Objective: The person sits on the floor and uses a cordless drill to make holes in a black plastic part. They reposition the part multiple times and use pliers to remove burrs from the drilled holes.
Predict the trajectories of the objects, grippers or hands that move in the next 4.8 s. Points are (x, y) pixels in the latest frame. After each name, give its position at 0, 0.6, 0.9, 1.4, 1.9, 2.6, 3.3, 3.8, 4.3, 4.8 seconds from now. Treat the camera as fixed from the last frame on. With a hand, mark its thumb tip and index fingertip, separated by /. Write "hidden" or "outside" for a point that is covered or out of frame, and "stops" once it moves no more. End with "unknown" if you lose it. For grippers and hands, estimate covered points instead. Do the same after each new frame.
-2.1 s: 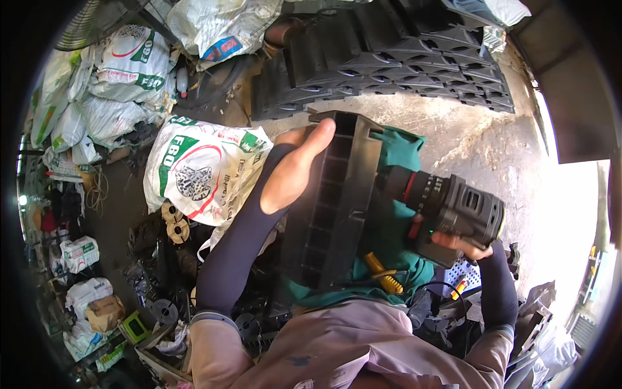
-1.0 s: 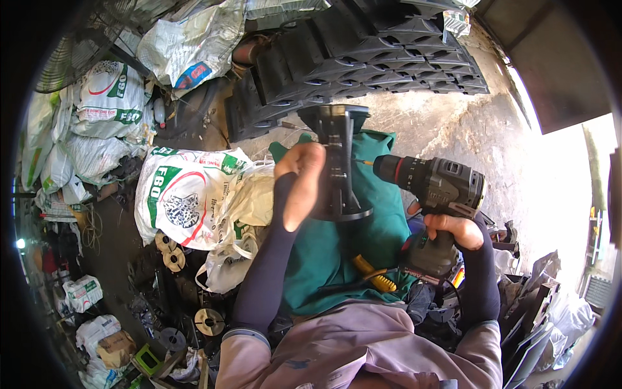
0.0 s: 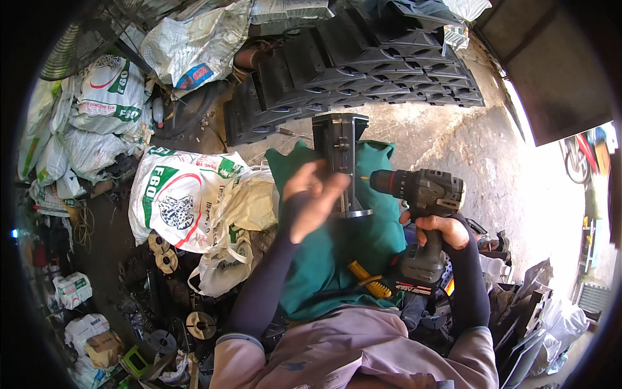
black and red cordless drill: (429, 201) (436, 194) (433, 191) (430, 190) (430, 191) (430, 182) (428, 181) (429, 182) (429, 186) (439, 201)
left hand: (341, 176)/(326, 168) (312, 175)/(318, 178) (324, 175)/(327, 178) (326, 179)/(326, 183) (332, 184)/(332, 180) (331, 180)/(332, 174) (326, 181)/(328, 175) (296, 125)/(315, 126) (297, 128)/(323, 136) (277, 160)/(283, 151)
right hand: (422, 222)/(410, 204) (436, 216)/(416, 198) (436, 212)/(413, 197) (435, 209)/(410, 196) (435, 211)/(409, 195) (433, 200)/(410, 191) (429, 202)/(408, 189) (430, 204)/(408, 191) (428, 212)/(407, 196) (439, 223)/(420, 205)

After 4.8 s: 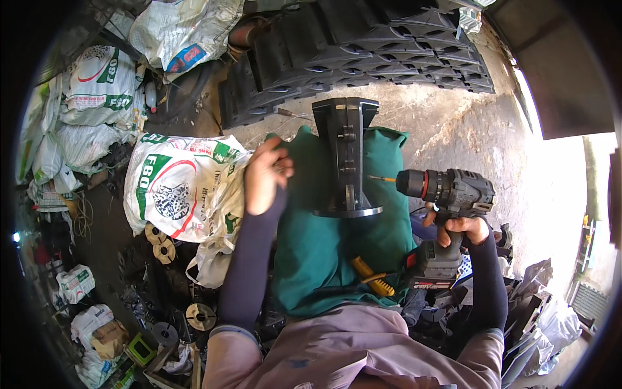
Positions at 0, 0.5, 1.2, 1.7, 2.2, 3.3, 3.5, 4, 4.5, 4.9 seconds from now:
black and red cordless drill: (451, 201) (442, 210) (439, 208) (439, 208) (439, 208) (437, 209) (438, 210) (439, 210) (440, 209) (442, 215)
left hand: (273, 150)/(281, 137) (304, 191)/(307, 190) (323, 200)/(328, 199) (329, 204)/(329, 203) (337, 202)/(331, 202) (331, 204)/(325, 208) (334, 204)/(326, 208) (333, 201)/(323, 198) (322, 180)/(321, 171) (317, 154)/(329, 146)
right hand: (449, 226)/(430, 203) (442, 234)/(422, 212) (441, 233)/(419, 213) (439, 233)/(419, 215) (439, 233)/(418, 214) (435, 234)/(415, 214) (435, 236)/(416, 217) (435, 236)/(417, 217) (433, 238)/(416, 211) (433, 244)/(416, 221)

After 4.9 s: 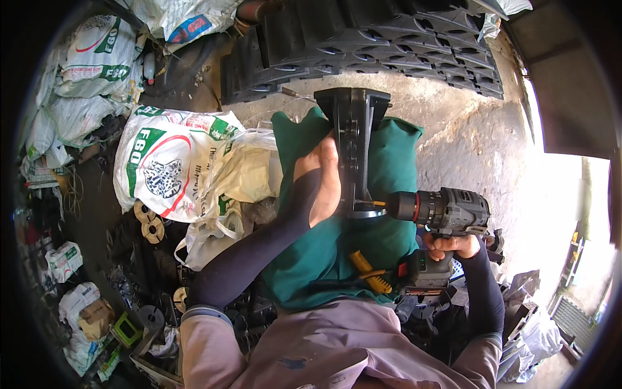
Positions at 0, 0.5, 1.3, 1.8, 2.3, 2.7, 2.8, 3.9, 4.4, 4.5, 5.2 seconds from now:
black and red cordless drill: (448, 218) (452, 221) (468, 173) (468, 170) (467, 170) (466, 167) (466, 166) (460, 156) (461, 177) (463, 183) (442, 203)
black plastic wedge-shaped part: (352, 151) (362, 148) (360, 146) (360, 147) (360, 148) (360, 147) (361, 147) (355, 146) (354, 159) (356, 165) (315, 167)
left hand: (330, 141)/(341, 133) (333, 143)/(343, 134) (330, 122)/(335, 120) (346, 128)/(345, 122) (351, 131)/(347, 126) (349, 132)/(346, 123) (349, 132)/(347, 123) (291, 51)/(325, 73) (342, 78)/(342, 99) (342, 84)/(343, 107) (270, 154)/(281, 149)
right hand: (437, 245)/(421, 220) (442, 250)/(428, 221) (463, 200)/(443, 163) (464, 198)/(441, 164) (464, 196)/(440, 166) (463, 193)/(439, 165) (463, 192)/(439, 165) (460, 183)/(432, 159) (456, 211)/(433, 190) (458, 218)/(436, 199) (434, 243)/(420, 204)

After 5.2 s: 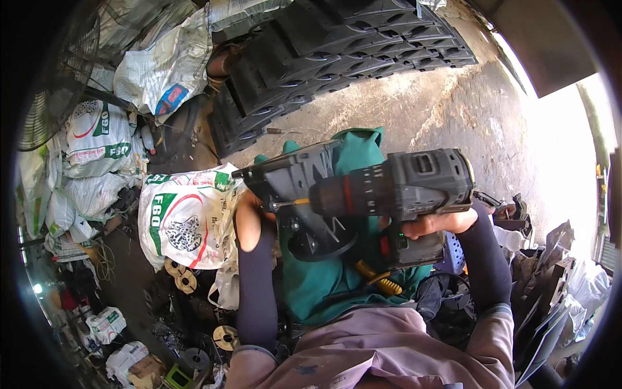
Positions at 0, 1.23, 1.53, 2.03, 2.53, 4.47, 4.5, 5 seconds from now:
black and red cordless drill: (408, 193) (439, 195) (418, 190) (416, 190) (416, 190) (413, 194) (413, 194) (428, 199)
black plastic wedge-shaped part: (300, 194) (313, 195) (307, 195) stops
left hand: (256, 194)/(263, 187) (278, 215)/(284, 202) (288, 209)/(293, 206) (296, 204)/(298, 182) (297, 203)/(302, 178) (301, 217)/(308, 199) (302, 217)/(308, 199) (286, 221)/(292, 211)
right hand: (410, 233)/(387, 201) (438, 226)/(426, 197) (419, 213)/(404, 197) (415, 213)/(399, 201) (416, 213)/(399, 201) (415, 220)/(396, 206) (415, 220)/(396, 206) (428, 226)/(410, 208)

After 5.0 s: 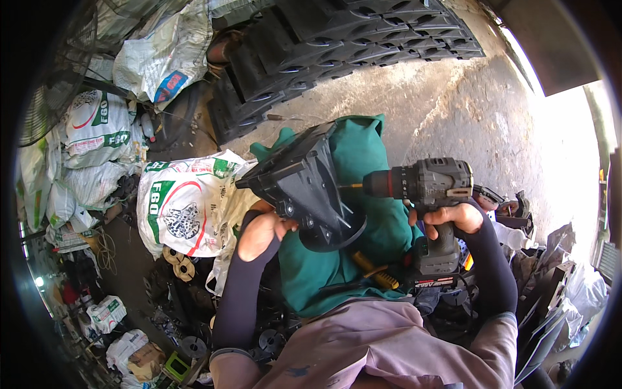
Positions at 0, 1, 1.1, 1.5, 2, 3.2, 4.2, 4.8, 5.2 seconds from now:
black and red cordless drill: (431, 192) (413, 210) (414, 209) (411, 215) (417, 213) (422, 212) (424, 241) (415, 249) (433, 198)
black plastic wedge-shaped part: (304, 186) (286, 195) (286, 195) (282, 197) (293, 194) (309, 187) (294, 199) (286, 208) (297, 199)
left hand: (283, 209)/(289, 200) (279, 224)/(283, 212) (277, 222)/(282, 210) (283, 201)/(290, 192) (298, 205)/(306, 198) (288, 209)/(300, 201) (282, 234)/(284, 214) (278, 242)/(275, 228) (263, 224)/(268, 217)
right hand: (429, 220)/(411, 200) (414, 241)/(401, 226) (413, 241)/(400, 225) (411, 246)/(402, 235) (413, 245)/(406, 234) (420, 242)/(407, 225) (421, 256)/(416, 248) (416, 247)/(396, 222) (421, 253)/(401, 254)

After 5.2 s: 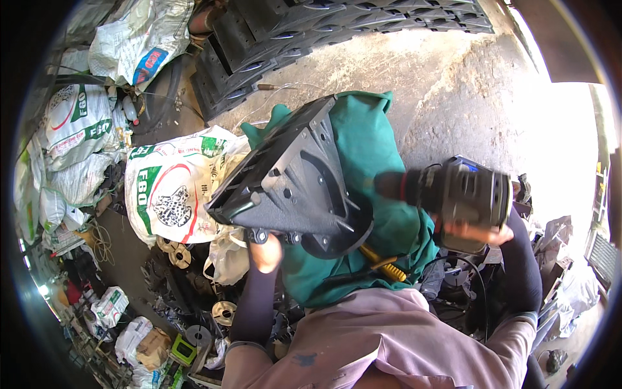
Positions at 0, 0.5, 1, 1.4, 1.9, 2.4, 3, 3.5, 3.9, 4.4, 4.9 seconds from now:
black and red cordless drill: (457, 197) (471, 202) (476, 205) (423, 192) (425, 191) (444, 186) (444, 186) (440, 189) (444, 185) stops
black plastic wedge-shaped part: (295, 182) (292, 166) (286, 170) (272, 178) (282, 180) (313, 170) (318, 170) (321, 171) (340, 167) (349, 161) (357, 154)
left hand: (260, 213)/(265, 204) (264, 226)/(267, 212) (252, 207)/(258, 199) (254, 215)/(261, 193) (255, 217)/(263, 188) (300, 201)/(302, 180) (309, 199)/(308, 169) (308, 201)/(308, 181) (319, 200)/(320, 171) (323, 200)/(328, 180) (326, 193)/(330, 178)
right hand: (441, 258)/(418, 255) (466, 224)/(460, 215) (462, 235)/(451, 211) (423, 237)/(411, 214) (428, 232)/(410, 208) (444, 215)/(418, 193) (444, 216)/(419, 192) (442, 219)/(416, 195) (449, 215)/(423, 192) (452, 211)/(428, 182) (456, 206)/(429, 182)

